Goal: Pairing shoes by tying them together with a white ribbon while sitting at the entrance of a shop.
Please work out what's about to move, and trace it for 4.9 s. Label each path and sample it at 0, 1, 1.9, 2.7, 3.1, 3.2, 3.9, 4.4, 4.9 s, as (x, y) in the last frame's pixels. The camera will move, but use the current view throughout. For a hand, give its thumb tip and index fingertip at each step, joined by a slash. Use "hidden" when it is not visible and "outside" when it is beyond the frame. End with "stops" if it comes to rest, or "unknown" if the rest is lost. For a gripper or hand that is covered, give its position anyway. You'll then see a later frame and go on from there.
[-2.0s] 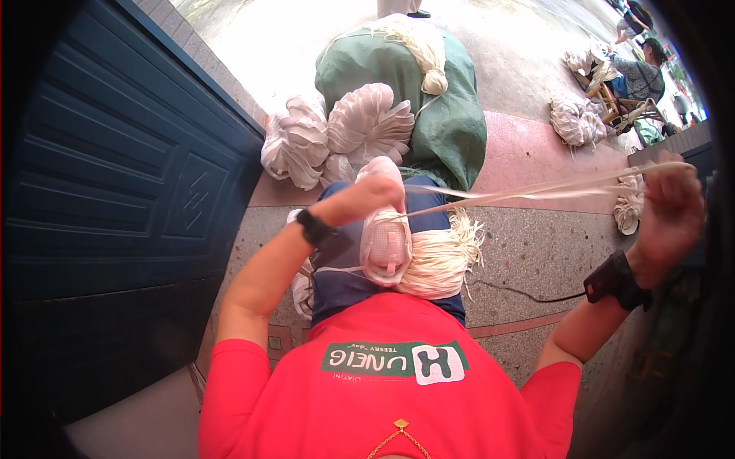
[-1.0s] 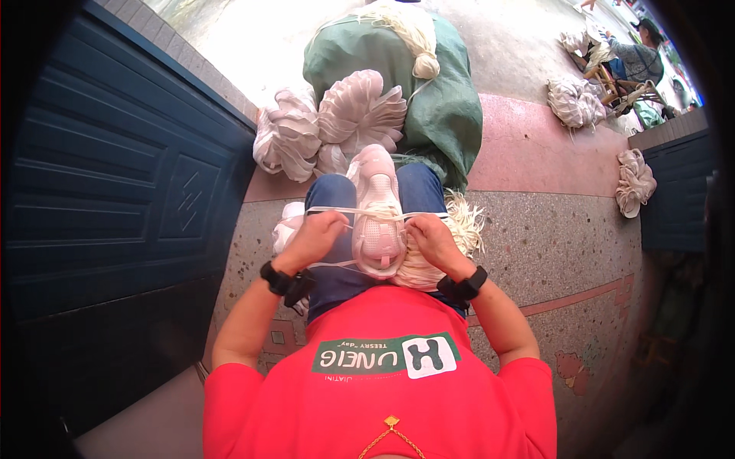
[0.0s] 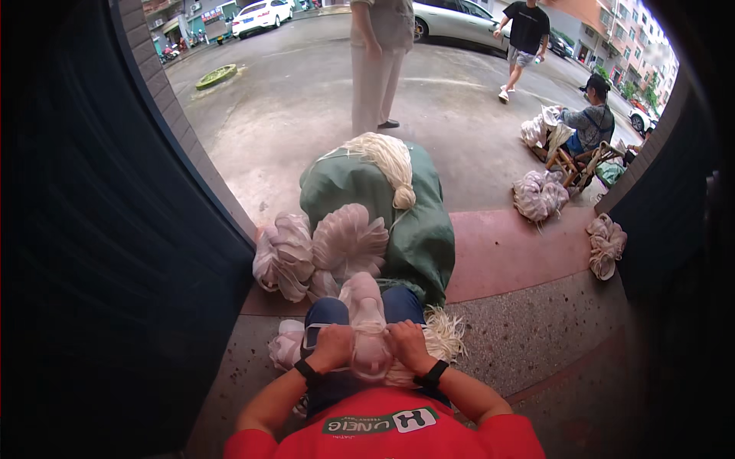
white flat shoelace: (367, 327) (364, 323) (397, 330) (367, 322) (365, 326) (362, 327) (376, 327) (385, 330) (374, 327)
left hand: (350, 339)/(347, 340) (374, 337)/(373, 334) (389, 326)/(384, 319) (351, 330)/(357, 322) (349, 331)/(349, 319) (347, 328)/(347, 315) (364, 322)/(363, 321) (374, 337)/(371, 338) (227, 248)/(235, 251)
right hand: (387, 338)/(388, 335) (389, 345)/(385, 337) (460, 313)/(471, 297) (367, 340)/(370, 339) (357, 351)/(360, 347) (358, 351)/(364, 349) (572, 301)/(569, 309) (559, 287)/(558, 295) (397, 340)/(400, 338)

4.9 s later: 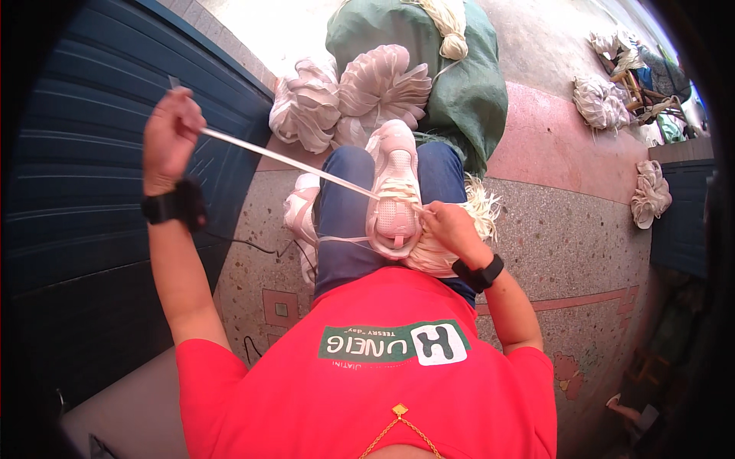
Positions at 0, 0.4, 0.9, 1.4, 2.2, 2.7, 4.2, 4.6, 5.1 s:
left hand: (190, 100)/(200, 101) (385, 207)/(381, 205) (396, 210)/(393, 204) (399, 204)/(395, 190) (388, 234)/(392, 225) (392, 239)/(399, 230) (366, 193)/(371, 182) (308, 155)/(310, 164) (312, 179)/(308, 170)
right hand: (425, 215)/(430, 212) (421, 234)/(429, 232) (422, 220)/(423, 200) (413, 211)/(414, 189) (413, 210)/(410, 205) (404, 210)/(403, 204) (444, 205)/(440, 194) (448, 200)/(450, 190) (429, 241)/(433, 239)

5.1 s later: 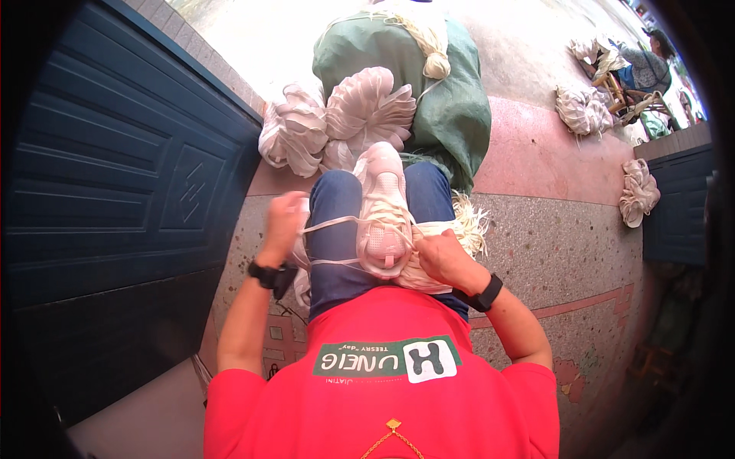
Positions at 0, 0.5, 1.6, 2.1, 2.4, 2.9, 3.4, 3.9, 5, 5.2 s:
white flat shoelace: (385, 215) (391, 219) (398, 223) (406, 224) (408, 224) (405, 230) (383, 216) stops
left hand: (303, 203)/(298, 195) (372, 227)/(368, 223) (391, 225)/(387, 225) (396, 233)/(390, 229) (400, 226)/(399, 219) (399, 219)/(400, 213) (366, 218)/(361, 216) (302, 234)/(304, 224) (313, 205)/(311, 200) (327, 208)/(321, 190)
right hand: (420, 259)/(423, 256) (439, 234)/(439, 227) (405, 243)/(404, 237) (413, 231)/(420, 220) (414, 231)/(420, 219) (411, 215)/(405, 206) (402, 220)/(397, 211) (406, 222)/(405, 215) (451, 205)/(455, 198) (449, 215)/(453, 206)

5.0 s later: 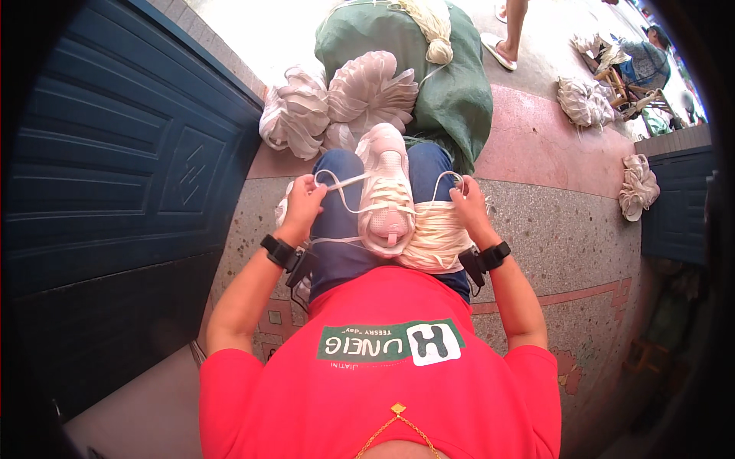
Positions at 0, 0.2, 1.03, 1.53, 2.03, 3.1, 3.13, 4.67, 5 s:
left hand: (316, 184)/(315, 179) (330, 187)/(325, 169) (283, 141)/(291, 135) (350, 213)/(352, 210) (354, 209)/(354, 208) (365, 218)/(362, 210) (365, 219)/(362, 209) (358, 208)/(356, 206) (351, 204)/(352, 201)
right hand: (453, 187)/(457, 180) (451, 196)/(455, 187) (452, 197)/(446, 189) (419, 219)/(420, 214) (422, 212)/(423, 208) (413, 220)/(418, 218) (415, 220)/(419, 218) (376, 223)/(382, 224) (367, 221)/(370, 221)

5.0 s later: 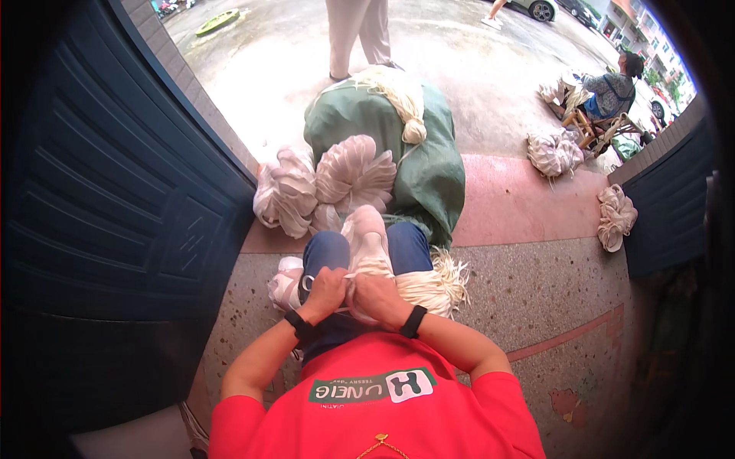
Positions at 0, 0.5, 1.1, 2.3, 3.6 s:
left hand: (343, 277)/(343, 274) (357, 266)/(357, 260) (347, 221)/(352, 222) (342, 291)/(339, 290) (363, 293)/(363, 289)
right hand: (358, 292)/(360, 292) (500, 244)/(497, 256) (472, 207)/(467, 215) (401, 290)/(400, 287) (382, 289)/(383, 287)

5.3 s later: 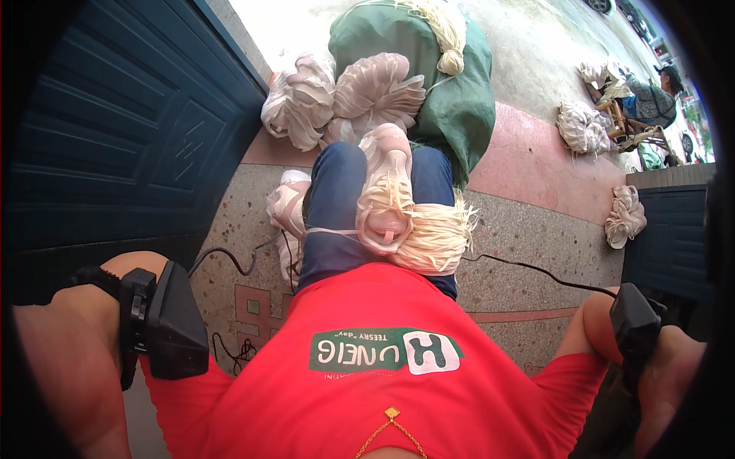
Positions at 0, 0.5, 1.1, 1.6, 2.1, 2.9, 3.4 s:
pink mesh shoe upper: (386, 190) (386, 190) (386, 190) (391, 184) (394, 174) (394, 174) (420, 179)
pink mesh shoe upper: (289, 203) (289, 203) (289, 203) (292, 210) (261, 216) (330, 208) (388, 185)

